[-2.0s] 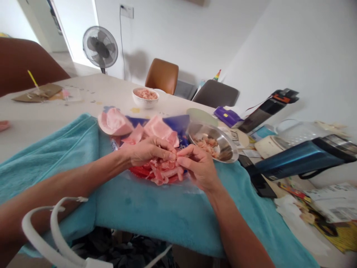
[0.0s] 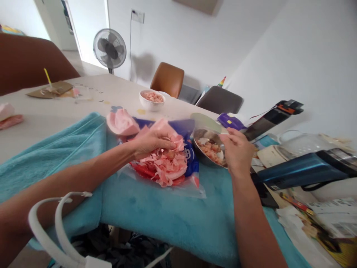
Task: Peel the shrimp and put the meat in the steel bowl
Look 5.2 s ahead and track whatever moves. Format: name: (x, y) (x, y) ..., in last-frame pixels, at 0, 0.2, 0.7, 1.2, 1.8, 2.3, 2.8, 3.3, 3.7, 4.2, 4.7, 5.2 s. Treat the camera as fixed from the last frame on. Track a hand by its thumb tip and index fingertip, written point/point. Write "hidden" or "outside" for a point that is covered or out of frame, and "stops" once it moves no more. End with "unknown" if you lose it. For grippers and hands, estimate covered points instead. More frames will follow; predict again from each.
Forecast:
pink fleshy piece being peeled: (176, 143) (176, 142) (177, 143) (173, 140) (170, 142) (178, 143) (181, 143) (181, 145) (181, 145) (180, 145) (184, 148) (181, 145)
left hand: (177, 146)/(171, 146) (176, 145)/(171, 145) (176, 145)/(175, 143) (169, 124)/(170, 127) (177, 131)/(179, 137) (182, 142)/(184, 143) (184, 150)/(187, 143) (185, 152)/(187, 146) (183, 149)/(183, 149) (183, 151)/(187, 146) (186, 155)/(187, 153) (183, 150)/(183, 151)
right hand: (222, 134)/(219, 134) (209, 132)/(203, 131) (183, 144)/(181, 142) (185, 146)/(182, 143) (170, 150)/(170, 144) (178, 146)/(175, 144) (184, 144)/(182, 148) (185, 148)/(185, 153) (185, 149)/(187, 154) (183, 149)/(185, 152) (188, 153)/(193, 157) (187, 148)/(186, 145)

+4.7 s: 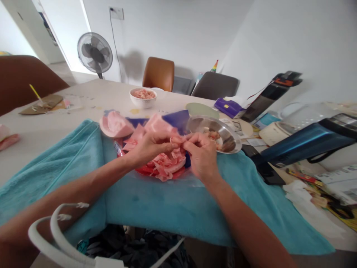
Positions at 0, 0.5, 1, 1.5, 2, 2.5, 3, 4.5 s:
pink fleshy piece being peeled: (177, 140) (174, 138) (175, 139) (174, 137) (176, 143) (167, 130) (166, 131) (173, 138)
left hand: (180, 146)/(181, 145) (176, 142)/(177, 144) (176, 142)/(177, 145) (175, 142)/(178, 142) (177, 144)/(176, 147) (165, 124)/(165, 126) (166, 127)/(166, 129) (174, 141)/(175, 143)
right hand: (183, 144)/(188, 148) (180, 140)/(179, 137) (180, 141)/(178, 143) (179, 141)/(179, 143) (180, 142)/(180, 143) (186, 134)/(183, 133) (164, 154)/(158, 154) (178, 141)/(177, 143)

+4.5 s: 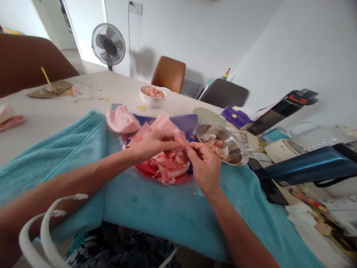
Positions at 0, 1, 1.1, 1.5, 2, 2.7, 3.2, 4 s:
left hand: (183, 145)/(184, 147) (182, 144)/(185, 139) (182, 146)/(185, 138) (182, 147)/(182, 147) (182, 149)/(182, 148) (182, 150)/(177, 146) (183, 146)/(184, 145) (187, 150)/(182, 153)
right hand: (186, 146)/(185, 147) (228, 135)/(227, 129) (219, 135)/(216, 130) (187, 147)/(185, 146) (188, 149)/(186, 149) (188, 145)/(186, 141) (185, 147)/(185, 147) (188, 151)/(184, 155)

